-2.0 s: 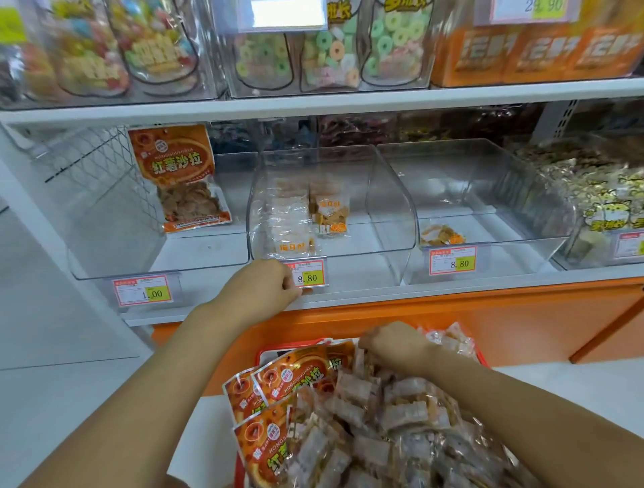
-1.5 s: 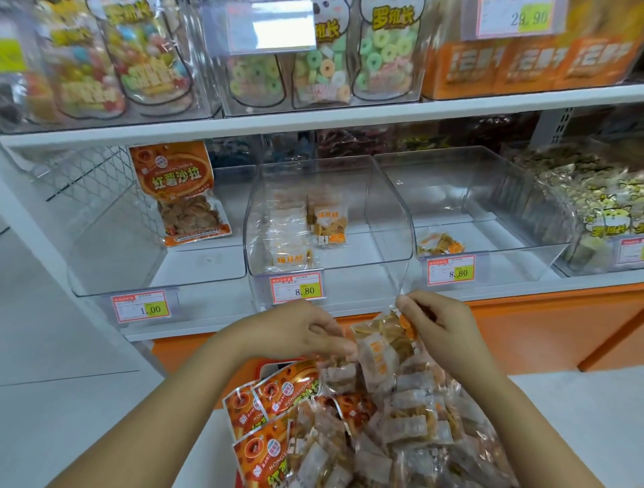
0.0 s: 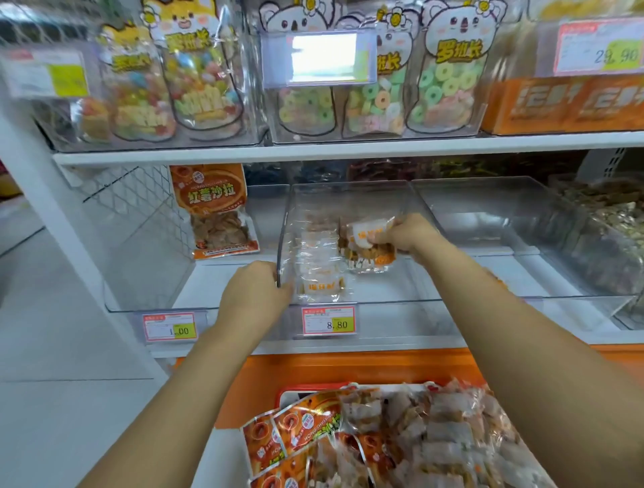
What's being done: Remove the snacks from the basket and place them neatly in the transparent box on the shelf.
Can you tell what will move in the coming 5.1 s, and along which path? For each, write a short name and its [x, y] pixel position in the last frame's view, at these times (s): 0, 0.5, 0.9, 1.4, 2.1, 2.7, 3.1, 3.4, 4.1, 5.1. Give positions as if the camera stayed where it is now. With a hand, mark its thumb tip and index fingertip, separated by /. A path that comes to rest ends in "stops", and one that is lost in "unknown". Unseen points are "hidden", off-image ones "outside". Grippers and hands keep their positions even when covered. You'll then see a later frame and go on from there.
clear snack packet with orange print: [368, 244] [358, 261] [364, 255] [357, 251] [357, 253] [363, 258] stops
clear snack packet with orange print: [361, 409] [361, 409] [361, 409] [361, 409] [361, 409] [361, 409] [355, 412] [365, 391] [419, 336] [403, 236]
left hand: [290, 276]/[283, 284] [273, 275]/[277, 286] [274, 276]/[277, 284] [276, 275]/[278, 279] [274, 278]/[272, 280] [307, 331]/[290, 345] [304, 332]/[294, 347] [329, 358]/[314, 404] [414, 309]/[407, 335] [299, 250]/[294, 236]
right hand: [362, 238]/[382, 239] [347, 270]/[364, 264] [363, 271]/[374, 263] [351, 269]/[366, 246] [355, 272]/[361, 261] [359, 393]/[369, 388] [367, 413]/[364, 402] [379, 394]/[378, 387] [461, 300]/[446, 333] [414, 242]/[429, 242]

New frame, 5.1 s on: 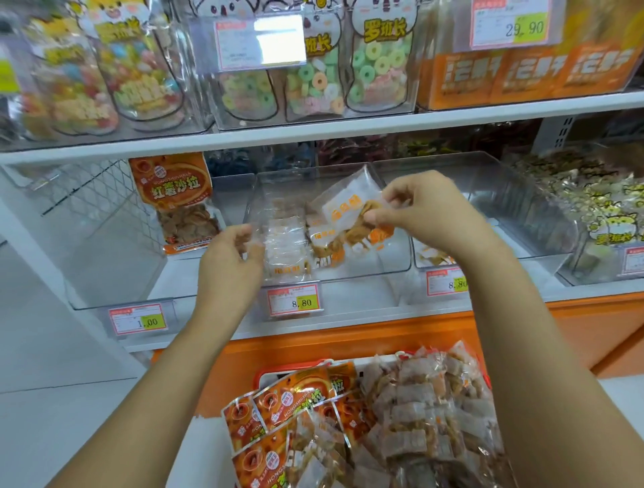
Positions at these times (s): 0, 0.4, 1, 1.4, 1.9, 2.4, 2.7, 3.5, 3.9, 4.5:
clear snack packet with orange print: [354, 212] [333, 244] [325, 246] [327, 250] [327, 250] [327, 250] [327, 250] [327, 250] hidden hidden
clear snack packet with orange print: hidden hidden hidden hidden hidden [395, 387] [383, 339] [365, 238] [337, 251] [327, 256]
left hand: [257, 234]/[253, 221] [241, 263]/[246, 252] [243, 259]/[243, 253] [289, 258]/[283, 280] [304, 308]/[301, 314] [343, 327]/[329, 340] [356, 297]/[353, 325] [293, 266]/[292, 289] [288, 274]/[281, 295] [289, 280]/[279, 294]
right hand: [362, 216]/[378, 216] [344, 245]/[354, 244] [322, 262]/[340, 249] [324, 251]/[340, 264] [429, 471]/[390, 401] [404, 369]/[439, 389] [410, 312]/[392, 325] [362, 231]/[377, 243] [353, 251]/[356, 250] [335, 254]/[345, 253]

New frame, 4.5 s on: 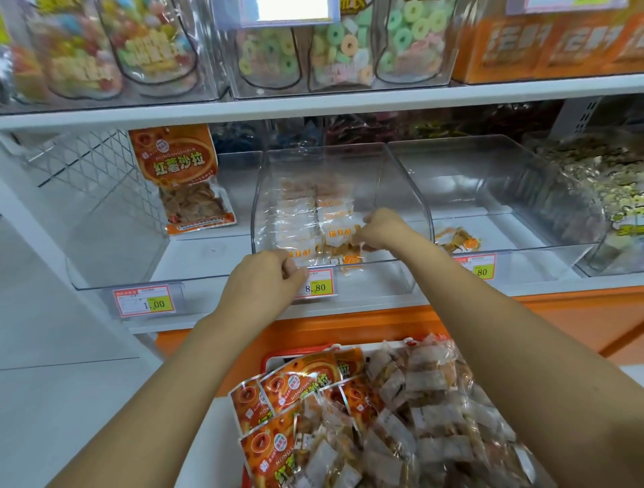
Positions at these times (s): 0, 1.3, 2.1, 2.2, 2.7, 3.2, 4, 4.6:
clear snack packet with orange print: [342, 241] [354, 250] hidden hidden hidden hidden hidden hidden
clear snack packet with orange print: hidden [398, 360] [385, 253] [378, 209] [350, 244] stops
clear snack packet with orange print: hidden hidden hidden hidden hidden hidden [328, 455] [391, 355]
left hand: [305, 266]/[294, 281] [385, 303]/[367, 336] [313, 229]/[322, 271] [302, 250]/[297, 278] [293, 267]/[283, 283] [297, 277]/[287, 282] [291, 317]/[279, 314] [376, 345]/[366, 370]
right hand: [349, 240]/[359, 239] [411, 330]/[394, 340] [375, 243]/[389, 253] [372, 201]/[387, 212] [357, 246]/[367, 243] [353, 230]/[371, 223] [351, 485]/[314, 435] [396, 291]/[407, 339]

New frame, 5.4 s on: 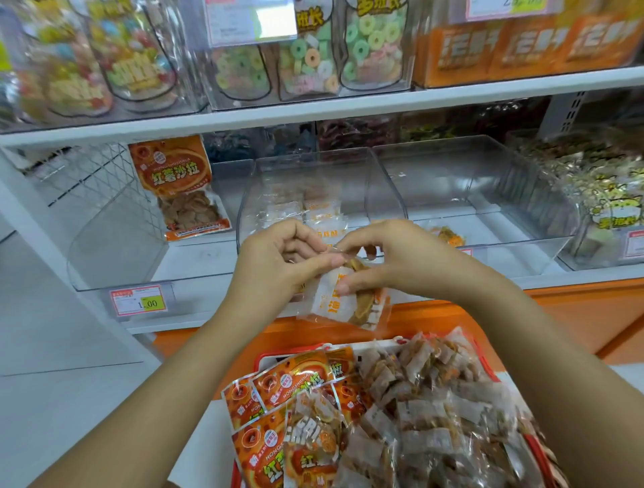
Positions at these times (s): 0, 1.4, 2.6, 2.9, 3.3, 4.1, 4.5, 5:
clear snack packet with orange print: [349, 295] [332, 254] stops
clear snack packet with orange print: hidden hidden [327, 332] [357, 326] [362, 281] [419, 203] [374, 197] [355, 241]
left hand: [344, 256]/[325, 251] [278, 288]/[264, 297] [330, 364]/[309, 357] [343, 364]/[337, 354] [322, 270]/[325, 266] [336, 243]/[334, 230] [329, 260]/[333, 230] [318, 256]/[323, 224]
right hand: [331, 293]/[327, 269] [311, 268]/[344, 279] [335, 319]/[343, 338] [381, 281]/[379, 322] [386, 298]/[406, 334] [407, 204]/[441, 206] [367, 209]/[394, 191] [366, 239]/[365, 222]

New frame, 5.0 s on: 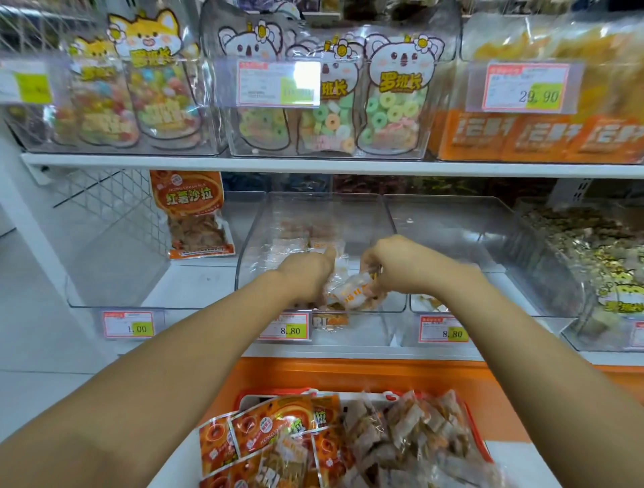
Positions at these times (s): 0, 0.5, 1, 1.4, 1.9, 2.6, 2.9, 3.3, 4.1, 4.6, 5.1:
clear snack packet with orange print: [354, 293] [331, 310] [332, 305] [327, 310] stops
clear snack packet with orange print: hidden hidden hidden hidden [384, 457] [378, 359] [367, 359] [389, 247] [365, 236] [358, 246] [359, 243]
left hand: [315, 300]/[324, 267] [322, 292]/[315, 279] [298, 273]/[293, 276] [289, 353]/[290, 346] [311, 357]/[303, 337] [353, 351]/[345, 365] [365, 342]/[355, 339] [331, 249]/[326, 235] [351, 252]/[326, 232] [352, 256]/[322, 220] [351, 255]/[321, 220]
right hand: [365, 293]/[367, 274] [334, 321]/[347, 311] [333, 298]/[353, 288] [357, 447]/[363, 427] [391, 472]/[382, 467] [406, 322]/[385, 356] [367, 368]/[371, 334] [387, 244]/[416, 246] [354, 227]/[358, 232] [353, 223]/[360, 219] [354, 224]/[353, 227]

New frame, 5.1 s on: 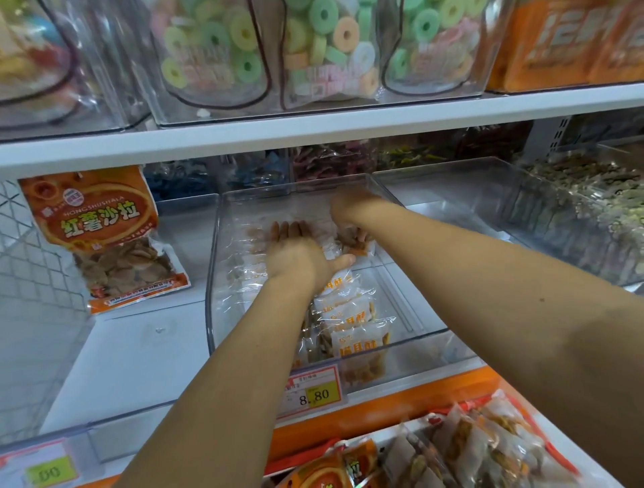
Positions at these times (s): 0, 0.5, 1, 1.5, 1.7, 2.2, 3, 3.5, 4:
clear snack packet with orange print: hidden hidden hidden hidden hidden hidden [407, 486] [488, 474] [493, 447]
left hand: [353, 256]/[300, 218] [352, 256]/[300, 216] [352, 256]/[299, 218] [348, 251]/[301, 221] [323, 245]/[302, 227] [378, 347]/[327, 394] [340, 421]/[334, 456] [420, 415]/[436, 435] [421, 369]/[421, 408]
right hand: [348, 216]/[344, 220] [343, 228]/[341, 231] [343, 210]/[347, 202] [345, 237]/[349, 237] [349, 248]/[357, 252] [401, 346]/[469, 356] [422, 478]/outside [534, 463]/outside [571, 416]/[543, 413]

